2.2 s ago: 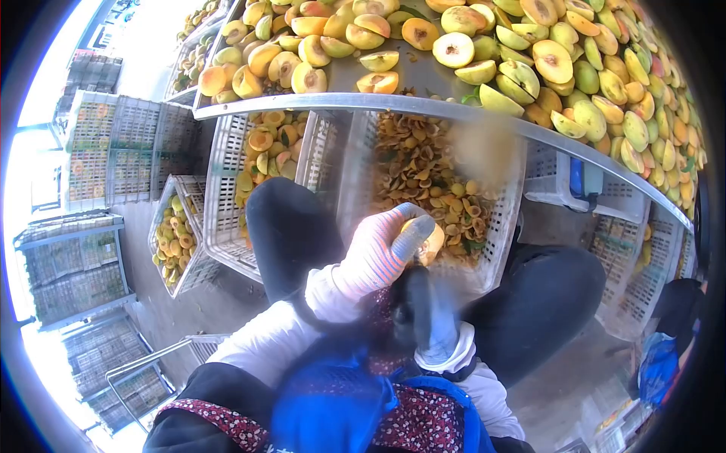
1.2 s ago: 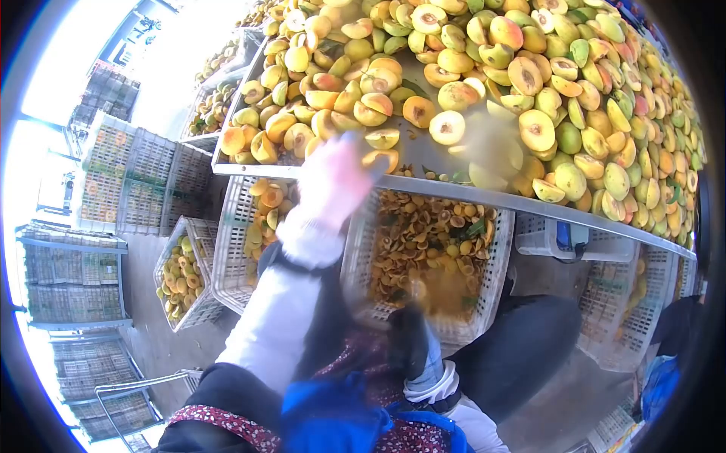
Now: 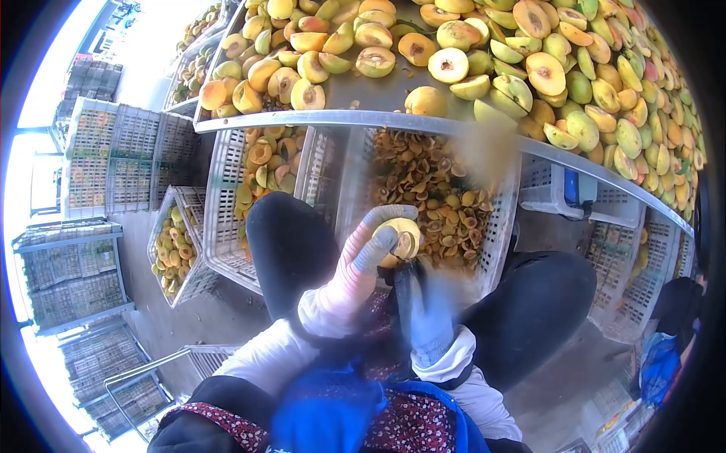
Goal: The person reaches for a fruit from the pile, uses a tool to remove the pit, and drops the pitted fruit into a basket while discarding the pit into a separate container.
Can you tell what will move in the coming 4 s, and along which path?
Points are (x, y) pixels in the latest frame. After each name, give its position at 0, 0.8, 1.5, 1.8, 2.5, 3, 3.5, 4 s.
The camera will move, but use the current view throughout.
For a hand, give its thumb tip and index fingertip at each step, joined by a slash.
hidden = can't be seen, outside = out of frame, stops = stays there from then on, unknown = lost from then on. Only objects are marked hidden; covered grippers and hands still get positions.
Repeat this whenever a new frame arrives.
metal pitting tool: (405, 254) (408, 278) (418, 252) (426, 245) (490, 226) (403, 259) (407, 269) (410, 267)
yellow peach half: (398, 240) (410, 254) (351, 235) hidden hidden hidden hidden hidden
yellow peach half: (375, 62) (375, 62) (375, 62) (375, 62) (459, 226) (396, 242) (407, 250) (406, 252)
left hand: (390, 228)/(408, 214) (424, 241)/(433, 244) (324, 206)/(352, 212) (270, 140)/(267, 128) (425, 264)/(457, 209) (400, 220)/(410, 221) (410, 236)/(416, 236) (404, 234)/(411, 231)
right hand: (402, 285)/(409, 264) (422, 277)/(406, 306) (427, 261)/(399, 281) (429, 259)/(405, 275) (446, 251)/(446, 235) (404, 287)/(414, 269) (397, 299)/(407, 279) (400, 292)/(412, 273)

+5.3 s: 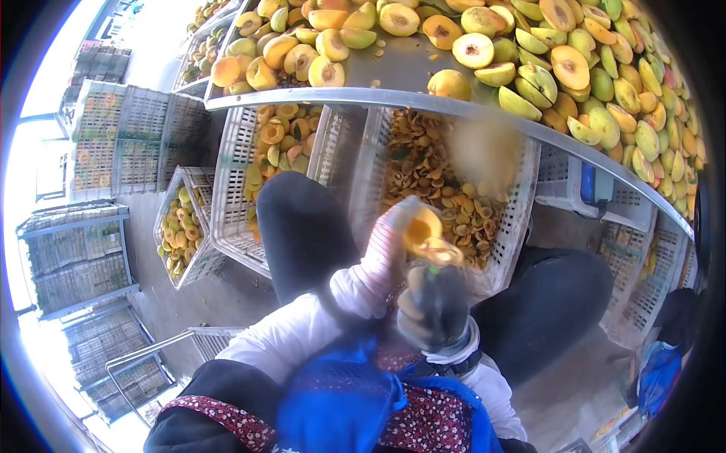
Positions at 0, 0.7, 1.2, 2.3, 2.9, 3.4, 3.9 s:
metal pitting tool: (436, 263) (442, 229) (456, 214) (440, 247) (432, 255) (434, 267) (428, 266)
yellow peach half: (327, 74) (333, 77) (435, 200) (442, 233) (435, 233) (440, 244) (406, 228)
left hand: (409, 200)/(431, 212) (351, 64)/(322, 58) (447, 186)/(438, 173) (441, 216)/(448, 210) (454, 228)/(455, 228) (452, 230)/(460, 238) (397, 200)/(422, 211)
right hand: (451, 262)/(432, 297) (446, 244)/(420, 266) (446, 243)/(429, 248) (428, 274)/(436, 255) (439, 267)/(413, 285) (447, 264)/(434, 291) (451, 261)/(434, 292)

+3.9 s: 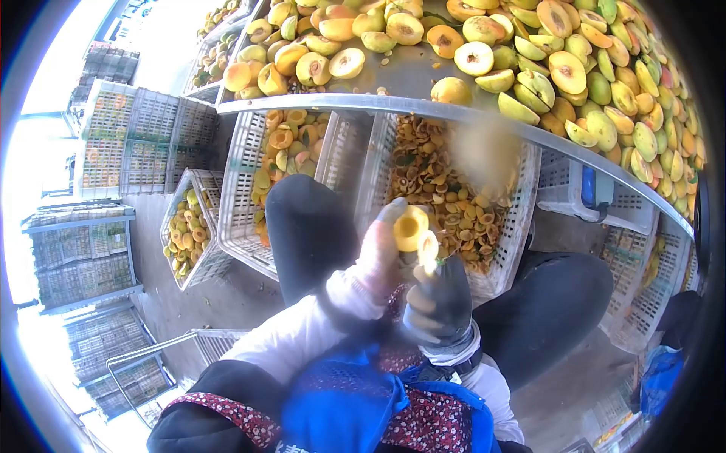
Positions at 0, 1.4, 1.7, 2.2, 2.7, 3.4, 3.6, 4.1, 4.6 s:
metal pitting tool: (430, 263) (467, 222) (439, 241) (440, 258) (432, 267) (446, 243) (445, 240) (468, 222) (443, 237)
yellow peach half: (346, 63) (437, 218) (435, 224) (447, 237) (438, 244) (290, 178) hidden hidden hidden
yellow peach half: (313, 69) (313, 69) (313, 69) (313, 69) (313, 69) (313, 69) (313, 69) (382, 102) (439, 219)
left hand: (401, 201)/(424, 211) (422, 191)/(441, 191) (429, 206)/(441, 205) (460, 231)/(460, 215) (449, 242)/(452, 229) (270, 159)/(288, 153) (273, 112)/(260, 101) (393, 101)/(379, 77) (446, 197)/(456, 200)
right hand: (453, 259)/(435, 288) (442, 239)/(440, 246) (436, 262)/(449, 252) (449, 267)/(423, 290) (442, 263)/(432, 287) (453, 254)/(429, 278) (453, 246)/(425, 271) (458, 241)/(441, 250) (429, 264)/(439, 249)

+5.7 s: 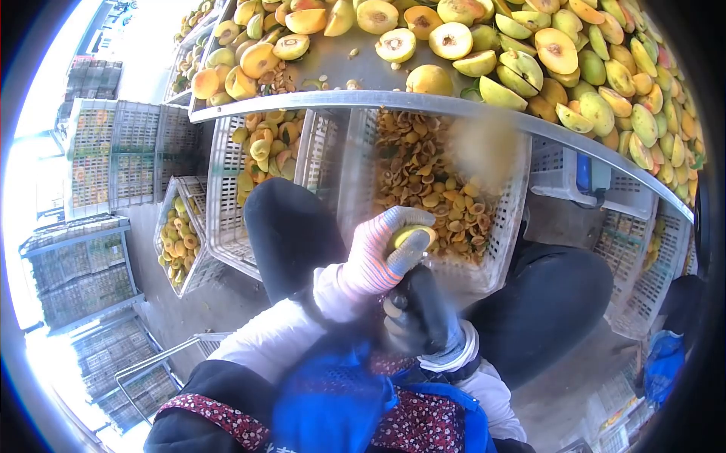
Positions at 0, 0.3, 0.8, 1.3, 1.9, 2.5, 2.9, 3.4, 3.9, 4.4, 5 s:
metal pitting tool: (422, 260) (417, 271) (412, 274) (432, 250) (441, 230) (422, 230) (471, 191) (426, 210) (382, 246) (390, 252) (402, 252)
yellow peach half: (413, 240) (424, 246) (421, 250) (349, 217) hidden hidden hidden hidden hidden hidden hidden
yellow peach half: hidden hidden hidden hidden hidden (376, 70) (381, 68) (382, 216) (370, 227) (387, 236) (393, 237)
left hand: (426, 237)/(428, 222) (432, 231)/(445, 230) (413, 221)/(438, 229) (335, 192)/(350, 187) outside (354, 55)/(347, 36) (349, 96)/(370, 47) (374, 234)/(383, 197) (341, 218)/(374, 195) (368, 217)/(393, 212) (384, 228)/(396, 211)
right hand: (419, 269)/(399, 298) (431, 269)/(417, 302) (426, 270)/(410, 303) (443, 257)/(415, 282) (438, 241)/(415, 259) (417, 252)/(408, 249) (464, 218)/(431, 219) (389, 244)/(391, 238) (384, 281)/(387, 259) (385, 288)/(396, 262) (397, 289)/(406, 260)

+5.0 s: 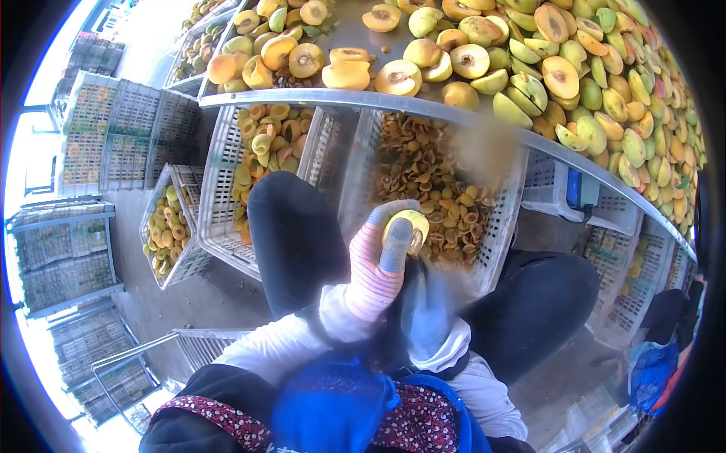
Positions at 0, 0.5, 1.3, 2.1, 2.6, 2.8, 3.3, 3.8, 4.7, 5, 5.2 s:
metal pitting tool: (414, 247) (413, 256) (419, 229) (473, 210) (411, 232) (412, 240) (412, 247) (410, 256) (405, 247) (415, 231) (431, 224)
orange peach half: (346, 76) (346, 76) (346, 76) (442, 214) (401, 217) (404, 221) (405, 231) (410, 236) (253, 160) hidden hidden
pale yellow peach half: (398, 79) (398, 79) (398, 79) (398, 79) (398, 79) (398, 79) (398, 79) (398, 79) (398, 79) (398, 79) (415, 80)
left hand: (405, 221)/(413, 208) (416, 220)/(432, 226) (256, 142)/(235, 131) (438, 268)/(450, 174) (401, 203)/(408, 192) (416, 207)/(418, 200) (419, 217)/(420, 209) (426, 230)/(429, 220) (259, 147)/(245, 137) (388, 83)/(366, 61) (421, 85)/(408, 67)
right hand: (408, 282)/(416, 256) (413, 278)/(390, 287) (429, 246)/(402, 268) (464, 226)/(442, 228) (412, 260)/(420, 246) (407, 263)/(414, 248) (404, 274)/(402, 269) (401, 289)/(394, 286) (422, 256)/(400, 283) (422, 240)/(397, 261) (434, 239)/(411, 260)

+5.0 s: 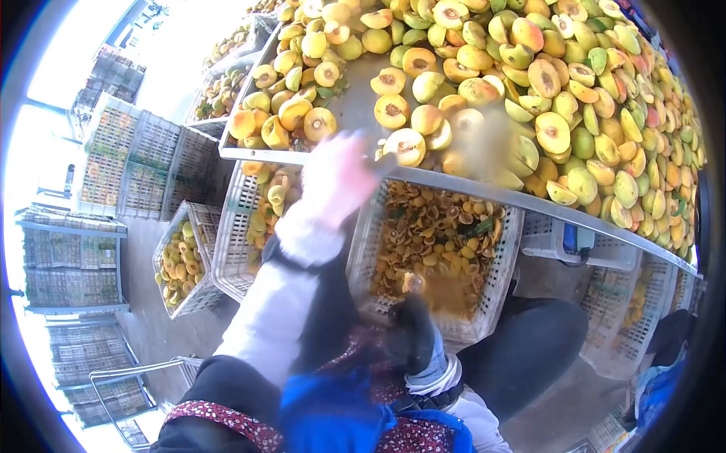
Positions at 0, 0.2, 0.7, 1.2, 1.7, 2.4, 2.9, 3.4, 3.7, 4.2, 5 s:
metal pitting tool: (413, 288) (426, 282) (437, 272) (402, 301) (405, 310) (417, 291) (432, 276) (420, 279) (410, 295) (410, 310) (404, 310)
pale yellow peach half: (404, 147) (417, 147) (395, 265) (388, 287) (401, 293) (258, 213) hidden hidden hidden hidden hidden
yellow peach half: (320, 125) (320, 125) (320, 125) (320, 125) (320, 125) (320, 125) (337, 131) (418, 270) (411, 283) (415, 288) (412, 294)
left hand: (390, 158)/(372, 136) (422, 153)/(411, 134) (403, 260)/(400, 242) (388, 273)/(400, 265) (409, 280)/(417, 277) (266, 209)/(255, 200) (352, 136)/(339, 112) (421, 252)/(428, 251) (416, 267)/(422, 272) (427, 280)/(431, 271) (404, 271)/(421, 280)
right hand: (419, 296)/(396, 314) (428, 295)/(408, 313) (422, 288)/(411, 291) (396, 322)/(410, 305) (401, 334)/(388, 335) (427, 302)/(403, 323) (430, 291)/(409, 304) (419, 300)/(422, 294) (407, 320)/(413, 308) (422, 309)/(402, 332) (417, 310)/(402, 337)

